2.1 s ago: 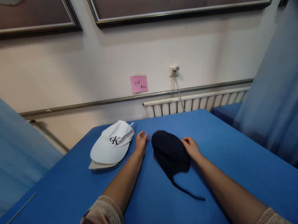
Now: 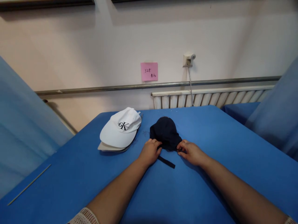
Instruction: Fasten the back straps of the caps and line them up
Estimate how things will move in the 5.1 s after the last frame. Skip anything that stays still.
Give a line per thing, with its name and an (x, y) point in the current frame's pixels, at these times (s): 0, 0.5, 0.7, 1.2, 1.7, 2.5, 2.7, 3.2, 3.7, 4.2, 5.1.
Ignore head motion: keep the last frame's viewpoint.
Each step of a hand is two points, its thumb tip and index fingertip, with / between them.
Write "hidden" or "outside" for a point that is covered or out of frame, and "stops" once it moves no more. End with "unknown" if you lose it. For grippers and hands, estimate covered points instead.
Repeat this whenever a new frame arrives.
left hand: (161, 148)/(163, 145) (160, 148)/(162, 149) (159, 148)/(161, 149) (161, 148)/(163, 146) (168, 155)/(173, 145) (172, 167)/(174, 164) (176, 169)/(175, 170) (169, 150)/(166, 153) (171, 152)/(167, 157) (171, 152)/(168, 157) (172, 154)/(171, 158)
right hand: (180, 153)/(177, 151) (181, 155)/(179, 151) (182, 155)/(179, 152) (181, 145)/(179, 143) (177, 151)/(178, 148) (177, 154)/(176, 151) (177, 155)/(176, 151) (176, 152)/(176, 148) (177, 153)/(179, 148) stops

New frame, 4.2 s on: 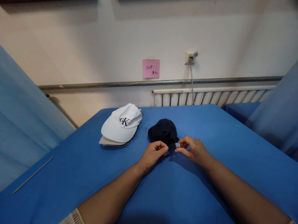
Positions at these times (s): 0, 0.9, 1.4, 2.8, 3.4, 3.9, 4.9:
left hand: (170, 148)/(167, 152) (171, 149)/(170, 153) (171, 150)/(171, 150) (171, 152)/(170, 151) (166, 150)/(170, 143) (169, 151)/(170, 148) (168, 151)/(170, 146)
right hand: (176, 150)/(180, 146) (176, 149)/(179, 145) (176, 151)/(176, 146) (173, 154)/(174, 150) (176, 144)/(178, 142) (177, 143)/(179, 141) (180, 139)/(181, 138)

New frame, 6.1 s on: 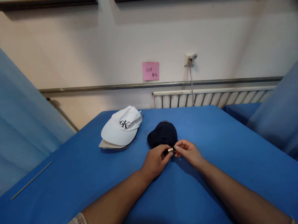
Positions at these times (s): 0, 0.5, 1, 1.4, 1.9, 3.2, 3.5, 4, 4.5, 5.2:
left hand: (171, 154)/(172, 150) (169, 152)/(170, 150) (167, 146)/(165, 144) (168, 148)/(164, 144) (171, 151)/(169, 151) (167, 149)/(167, 146) (158, 143)/(157, 147) (174, 157)/(176, 148) (172, 152)/(174, 149) (170, 150)/(170, 148)
right hand: (175, 147)/(176, 148) (178, 147)/(180, 149) (177, 141)/(179, 148) (177, 144)/(175, 141) (176, 144)/(176, 142) (179, 140)/(181, 145) (184, 135)/(185, 140) (179, 141)/(181, 145) (178, 142)/(179, 145) (176, 144)/(177, 144)

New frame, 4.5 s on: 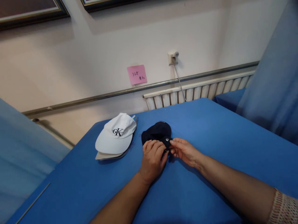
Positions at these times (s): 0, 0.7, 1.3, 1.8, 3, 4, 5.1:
left hand: (166, 152)/(167, 149) (164, 151)/(164, 149) (166, 153)/(165, 146) (167, 152)/(169, 149) (167, 150)/(168, 149) (167, 147)/(168, 146) (171, 146)/(167, 148)
right hand: (171, 142)/(172, 145) (169, 144)/(171, 144) (166, 148)/(169, 147) (167, 145)/(172, 149) (168, 146)/(173, 148) (167, 152)/(171, 148) (165, 152)/(171, 151)

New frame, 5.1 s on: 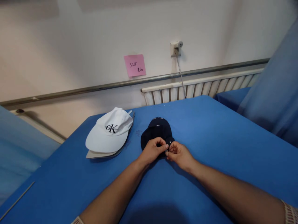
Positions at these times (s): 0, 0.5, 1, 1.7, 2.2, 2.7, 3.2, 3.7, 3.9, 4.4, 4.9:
left hand: (170, 147)/(166, 148) (167, 146)/(163, 148) (168, 146)/(165, 148) (166, 145)/(165, 148) (166, 144)/(165, 146) (170, 154)/(166, 147) (161, 152)/(163, 147) (155, 143)/(158, 143) (156, 144)/(159, 144) (161, 154)/(161, 144) (159, 154)/(161, 146)
right hand: (163, 153)/(170, 152) (162, 153)/(169, 152) (162, 151)/(170, 153) (162, 153)/(169, 156) (163, 151)/(169, 155) (169, 143)/(169, 150) (171, 142)/(171, 143) (166, 147)/(165, 142) (168, 144)/(167, 144) (169, 149)/(167, 147) (169, 151)/(167, 151)

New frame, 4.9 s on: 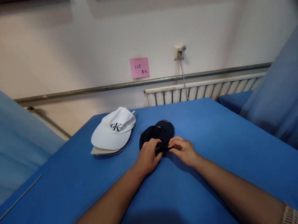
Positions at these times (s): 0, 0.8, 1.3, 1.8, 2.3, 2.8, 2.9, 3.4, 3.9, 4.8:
left hand: (161, 152)/(163, 145) (165, 152)/(168, 149) (168, 153)/(166, 150) (163, 149)/(161, 150) (164, 147)/(161, 147) (166, 151)/(164, 148) (165, 151)/(164, 148) (164, 151)/(166, 149) (164, 151)/(165, 150) (161, 150)/(166, 150)

